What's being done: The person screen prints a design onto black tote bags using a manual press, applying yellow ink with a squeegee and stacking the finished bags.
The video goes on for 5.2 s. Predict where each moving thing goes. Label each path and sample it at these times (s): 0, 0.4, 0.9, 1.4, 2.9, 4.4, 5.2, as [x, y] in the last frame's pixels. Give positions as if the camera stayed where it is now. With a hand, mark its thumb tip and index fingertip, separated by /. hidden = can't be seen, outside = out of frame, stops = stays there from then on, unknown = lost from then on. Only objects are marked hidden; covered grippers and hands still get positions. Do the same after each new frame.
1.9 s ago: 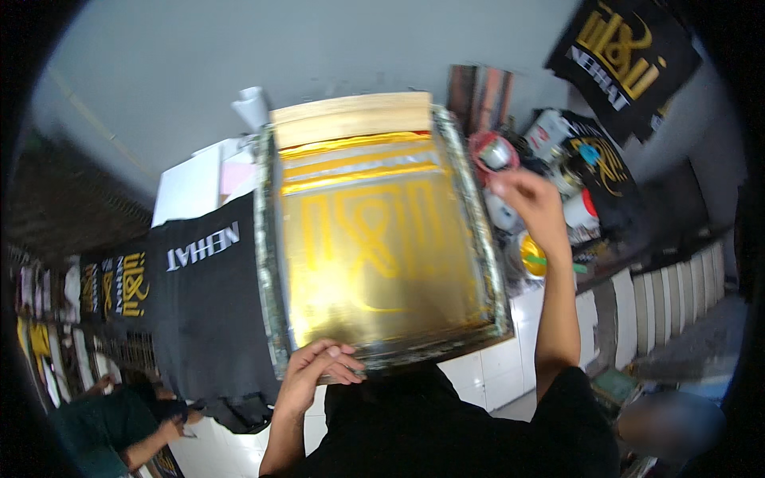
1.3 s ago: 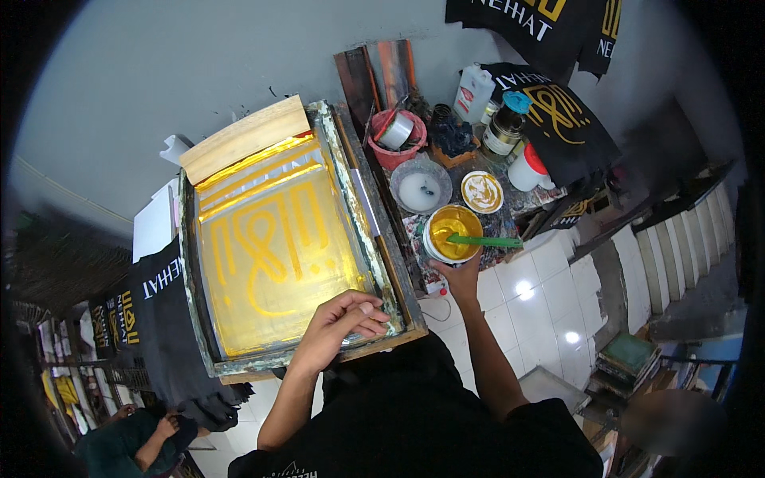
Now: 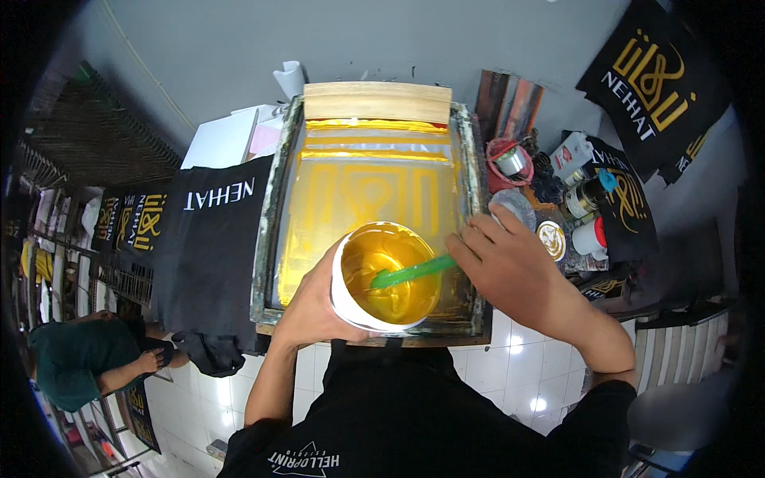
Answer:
white tub of yellow ink: [385, 277] [321, 283] [301, 263] [297, 277] [310, 226] [307, 186] [339, 208]
green plastic spatula: [415, 271] [323, 254] [307, 214] [296, 213] [339, 197] [405, 169] [376, 213]
left hand: [376, 331]/[360, 237] [295, 327]/[326, 241] [290, 311]/[297, 214] [266, 323]/[311, 232] [321, 261]/[277, 200] [321, 225]/[277, 162] [343, 248]/[311, 180]
right hand: [476, 261]/[465, 245] [416, 240]/[381, 221] [393, 212]/[367, 190] [381, 195]/[352, 177] [403, 231]/[407, 216] [413, 204]/[419, 191] [420, 232]/[411, 225]

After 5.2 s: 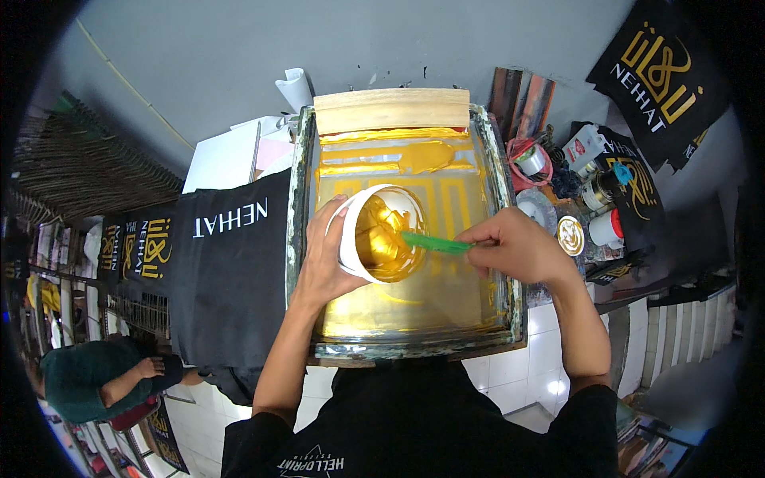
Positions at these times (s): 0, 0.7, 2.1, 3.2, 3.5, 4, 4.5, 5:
white tub of yellow ink: [381, 234] [368, 206] [325, 239] [396, 209] [378, 213] [434, 222] [565, 246] [557, 270]
green plastic spatula: [433, 244] [444, 214] [430, 202] [506, 188] [473, 186] [517, 235] [599, 205] [588, 255]
left hand: [384, 271]/[350, 206] [393, 246]/[340, 179] [359, 271]/[303, 211] [406, 246]/[370, 183] [394, 250]/[352, 190] [427, 259]/[413, 192] [546, 300]/[523, 216] [461, 161]/[443, 119]
right hand: [472, 256]/[460, 247] [492, 227]/[470, 228] [490, 238]/[473, 215] [538, 219]/[520, 207] [488, 225]/[486, 212] [553, 257]/[538, 243] [540, 304]/[558, 246] [524, 294]/[540, 278]

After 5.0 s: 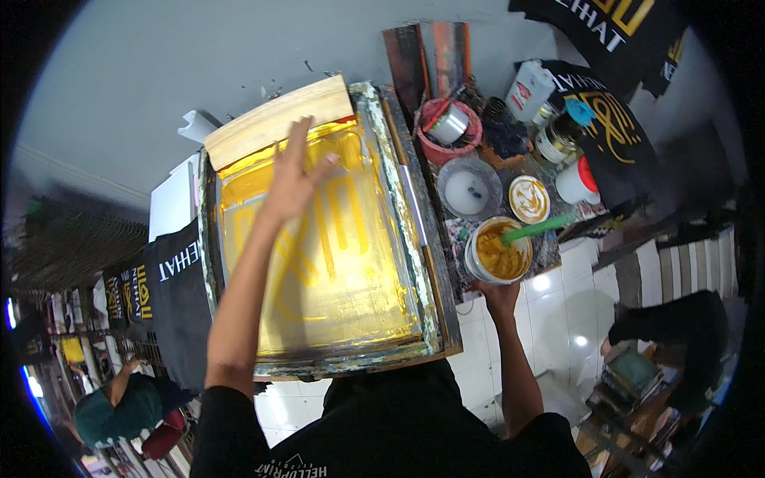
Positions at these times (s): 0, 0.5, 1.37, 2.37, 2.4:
green plastic spatula: [535, 228] [519, 221] stops
wooden squeegee: [279, 123] [287, 121] [269, 168] [292, 294] [294, 303]
left hand: [332, 160]/[308, 119] [244, 136]/[239, 117] [226, 191]/[219, 181] [243, 315]/[234, 302] [244, 324]/[236, 310]
right hand: [475, 278]/[495, 256] [513, 279]/[531, 253] [304, 165]/[325, 139] [338, 294]/[361, 274] [342, 302]/[364, 283]

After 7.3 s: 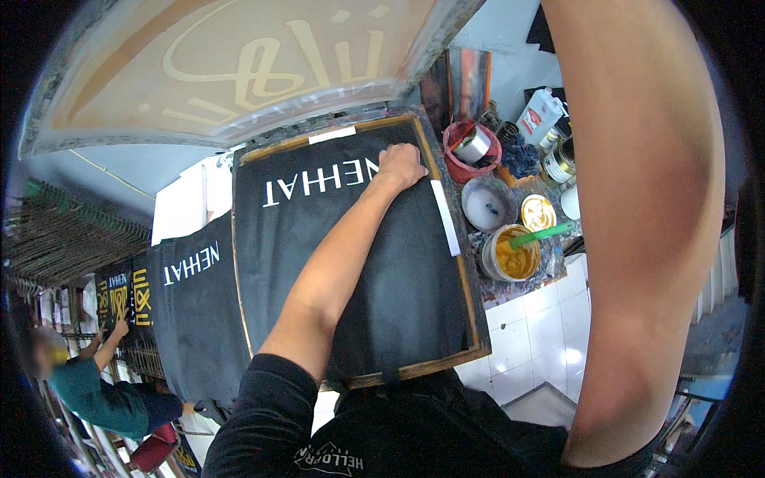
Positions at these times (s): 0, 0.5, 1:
black tote bag with white lettering: [353, 257] [353, 255] [347, 276]
left hand: [430, 175]/[411, 159] [446, 249]/[424, 184] [410, 216]/[395, 170]

